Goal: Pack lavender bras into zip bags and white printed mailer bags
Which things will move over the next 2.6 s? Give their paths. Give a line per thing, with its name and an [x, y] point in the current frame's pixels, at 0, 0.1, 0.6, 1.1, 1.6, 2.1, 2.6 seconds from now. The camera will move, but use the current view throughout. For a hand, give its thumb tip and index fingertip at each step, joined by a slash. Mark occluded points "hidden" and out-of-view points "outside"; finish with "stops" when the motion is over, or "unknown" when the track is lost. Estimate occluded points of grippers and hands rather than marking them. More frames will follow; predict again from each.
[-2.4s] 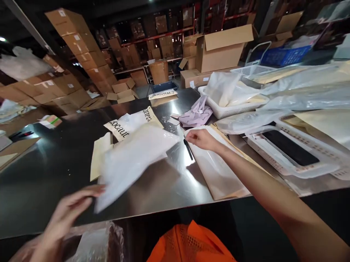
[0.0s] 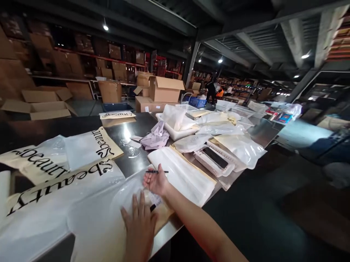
black marker pen: [157, 172] [159, 176] [157, 181] [161, 186] [156, 188] [158, 187] [156, 189]
black pen cap: [153, 208] [154, 213] [157, 231] [153, 231] [152, 231] [151, 232] [149, 234]
left hand: [152, 210]/[149, 204] [149, 214]/[149, 209] [158, 231]/[153, 227] [153, 232]/[147, 230] [153, 235]/[146, 230] [152, 234]/[146, 229] [151, 235]/[144, 234]
right hand: [159, 158]/[149, 171] [160, 161]/[151, 173] [145, 190]/[148, 186] [147, 194]/[151, 194] [145, 197]/[149, 197] stops

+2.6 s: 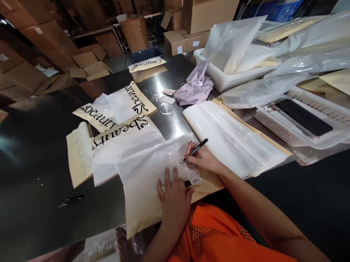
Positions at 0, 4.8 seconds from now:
right hand: [185, 156]/[189, 155] [186, 185]/[183, 184]

